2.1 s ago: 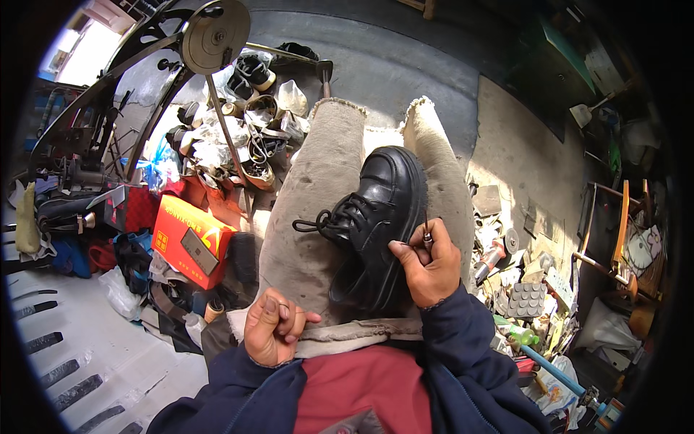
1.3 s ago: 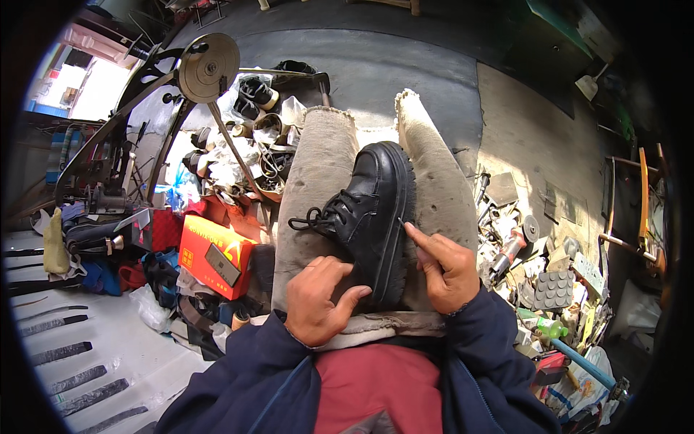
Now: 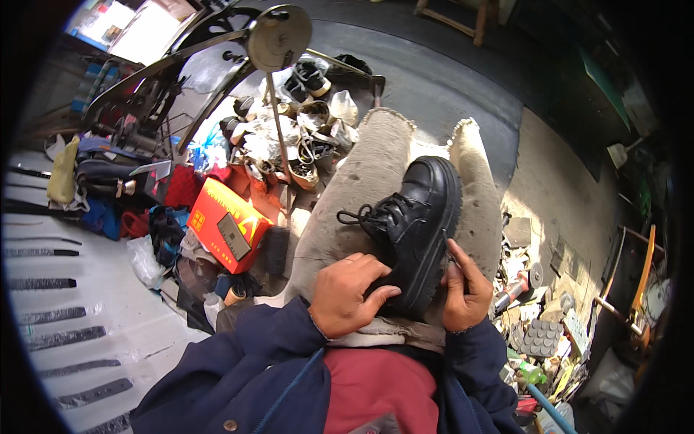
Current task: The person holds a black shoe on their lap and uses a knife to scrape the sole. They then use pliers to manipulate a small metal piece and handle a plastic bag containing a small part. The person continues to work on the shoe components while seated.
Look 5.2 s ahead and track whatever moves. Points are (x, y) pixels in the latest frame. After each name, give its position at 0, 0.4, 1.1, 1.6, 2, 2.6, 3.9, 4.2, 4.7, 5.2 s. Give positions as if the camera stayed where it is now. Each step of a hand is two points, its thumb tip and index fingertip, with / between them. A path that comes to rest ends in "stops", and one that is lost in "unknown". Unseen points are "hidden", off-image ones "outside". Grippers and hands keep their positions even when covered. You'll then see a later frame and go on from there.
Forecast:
small stitching awl: (447, 243) (473, 248) (497, 240) (478, 238) stops
left hand: (395, 291)/(385, 275) (405, 288)/(395, 274) (295, 227)/(306, 233) (303, 273)/(299, 273) (278, 270)/(265, 261) (275, 266)/(257, 254) (320, 278)/(318, 273) (318, 277)/(316, 273) (313, 275)/(308, 267) (302, 270)/(290, 258)
right hand: (455, 267)/(454, 240) (469, 253)/(470, 233) (488, 237)/(476, 244) (463, 239)/(464, 248) (461, 239)/(463, 245) (463, 239)/(464, 245) (459, 239)/(464, 252) stops

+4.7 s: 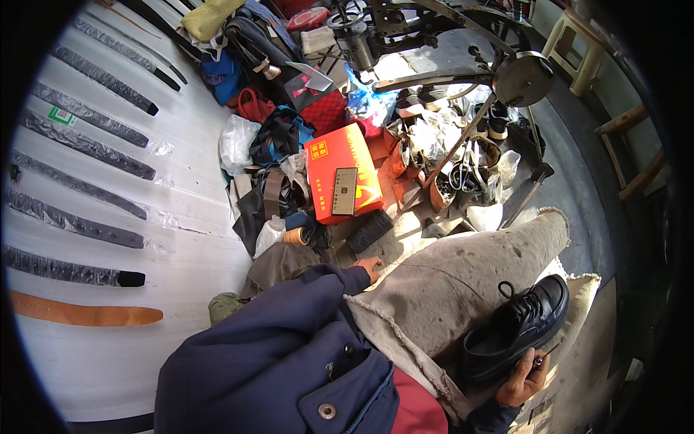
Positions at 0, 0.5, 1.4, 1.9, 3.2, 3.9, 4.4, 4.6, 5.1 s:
black leather lace-up shoe: (517, 327) (517, 326) (517, 326) (513, 325) (521, 329) (518, 323) (519, 328) (525, 325) (536, 320)
left hand: (381, 275)/(380, 264) (376, 263)/(374, 245) (378, 270)/(377, 263) (386, 254)/(389, 250) (505, 330)/(522, 311) (510, 321)/(520, 306) (508, 324)/(522, 316) (506, 328)/(523, 324) (512, 361)/(545, 356)
right hand: (532, 350)/(526, 359) (532, 351)/(525, 359) (532, 351)/(525, 361) (523, 351)/(520, 363) (433, 368)/(434, 372) (454, 381)/(456, 380) (413, 419)/(418, 427) (415, 420)/(418, 429) outside/(486, 431)

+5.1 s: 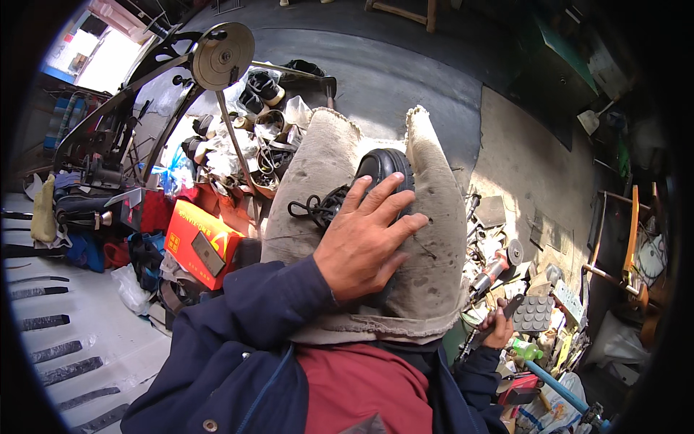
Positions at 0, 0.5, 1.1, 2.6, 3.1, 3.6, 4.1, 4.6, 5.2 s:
black leather lace-up shoe: (380, 206) (382, 230) (375, 232) (379, 231) (372, 227) (365, 230) (363, 224) (348, 233) (338, 242)
flat steel cobbler's knife: (499, 318) (476, 269) (447, 225) (442, 223) (469, 234) (440, 238) (414, 228) (415, 227) (425, 212)
left hand: (400, 255)/(423, 223) (380, 216)/(382, 215) (368, 217)/(367, 218) (373, 210)/(373, 212) (319, 267)/(305, 263) (322, 262)/(314, 250) (300, 257)/(303, 275) (346, 284)/(344, 293) (363, 297)/(350, 294)
right hand: (499, 310)/(498, 301) (491, 253)/(470, 251) (439, 221)/(438, 201) (427, 221)/(424, 209) (466, 227)/(464, 215) (409, 246)/(414, 238) (378, 256)/(400, 251) (377, 251)/(404, 249) (407, 244)/(416, 231)

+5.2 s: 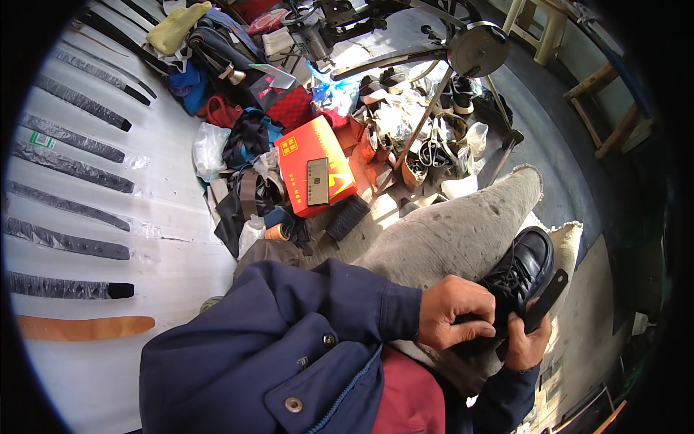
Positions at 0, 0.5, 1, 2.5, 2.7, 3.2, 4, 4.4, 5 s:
flat steel cobbler's knife: (541, 304) (540, 322) (539, 339) (545, 338) (546, 337) (551, 334) (538, 331) (548, 348) (481, 408)
left hand: (488, 336)/(479, 328) (493, 309)/(484, 306) (493, 308)/(483, 307) (499, 264)/(492, 281) (492, 248)/(489, 263) (501, 255)/(496, 271) (504, 389)/(499, 375) (459, 271)/(447, 278) (460, 293)/(474, 276)
right hand: (514, 315)/(525, 311) (525, 312)/(526, 315) (529, 321)/(542, 312) (535, 319)/(538, 306) (537, 318)/(540, 305) (541, 312)/(542, 299) (533, 314)/(535, 300) (557, 345)/(550, 336) (477, 401)/(483, 406)

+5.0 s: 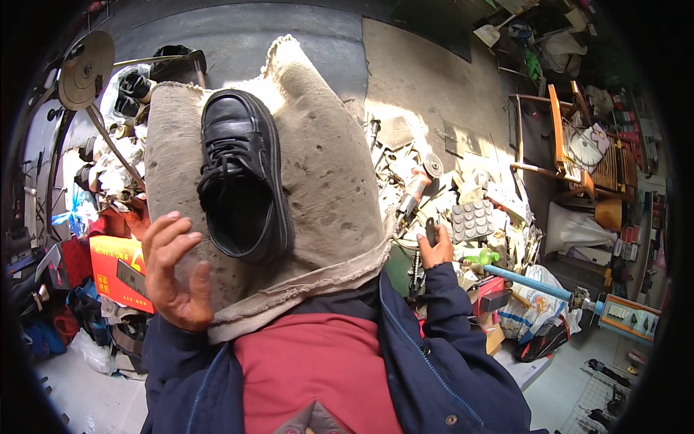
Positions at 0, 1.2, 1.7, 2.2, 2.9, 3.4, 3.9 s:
black leather lace-up shoe: (243, 176) (244, 167) (168, 202) (35, 285) (159, 164) (232, 190) (276, 187)
stained beige lap cloth: (304, 201) (217, 187) (232, 228) (147, 182) (114, 249) stops
left hand: (205, 259)/(195, 235) (284, 262)/(263, 246) (112, 247)/(121, 215) (42, 352)/(44, 295) (106, 202)/(112, 207) (239, 228)/(233, 218) (225, 227)/(220, 212)
right hand: (419, 236)/(430, 230) (384, 220)/(385, 208) (389, 154)/(365, 120) (164, 298)/(140, 247) (242, 119)/(242, 60) (242, 251)/(243, 214) (256, 221)/(265, 206)

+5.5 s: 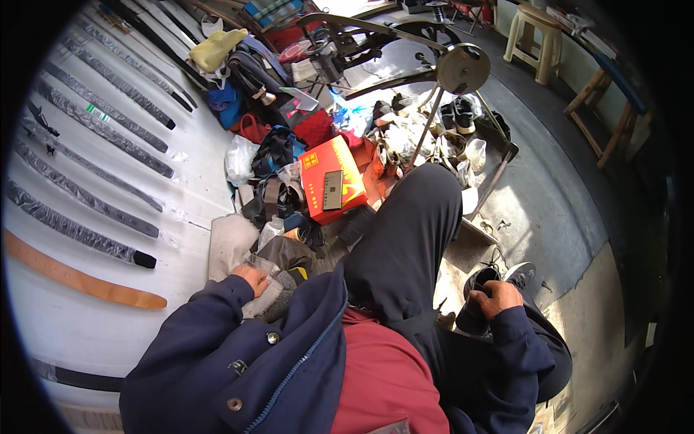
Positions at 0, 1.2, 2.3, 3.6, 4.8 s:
black leather lace-up shoe: (478, 298) (478, 290) (480, 226) (544, 192) (527, 184)
left hand: (268, 284)/(260, 283) (406, 189)/(421, 173) (428, 177)/(432, 170) (406, 187)/(414, 180) (409, 183)/(418, 176)
right hand: (474, 295)/(487, 298) (469, 291)/(479, 297) (454, 205)/(456, 206) (548, 194)/(554, 195) (513, 214)/(513, 216)

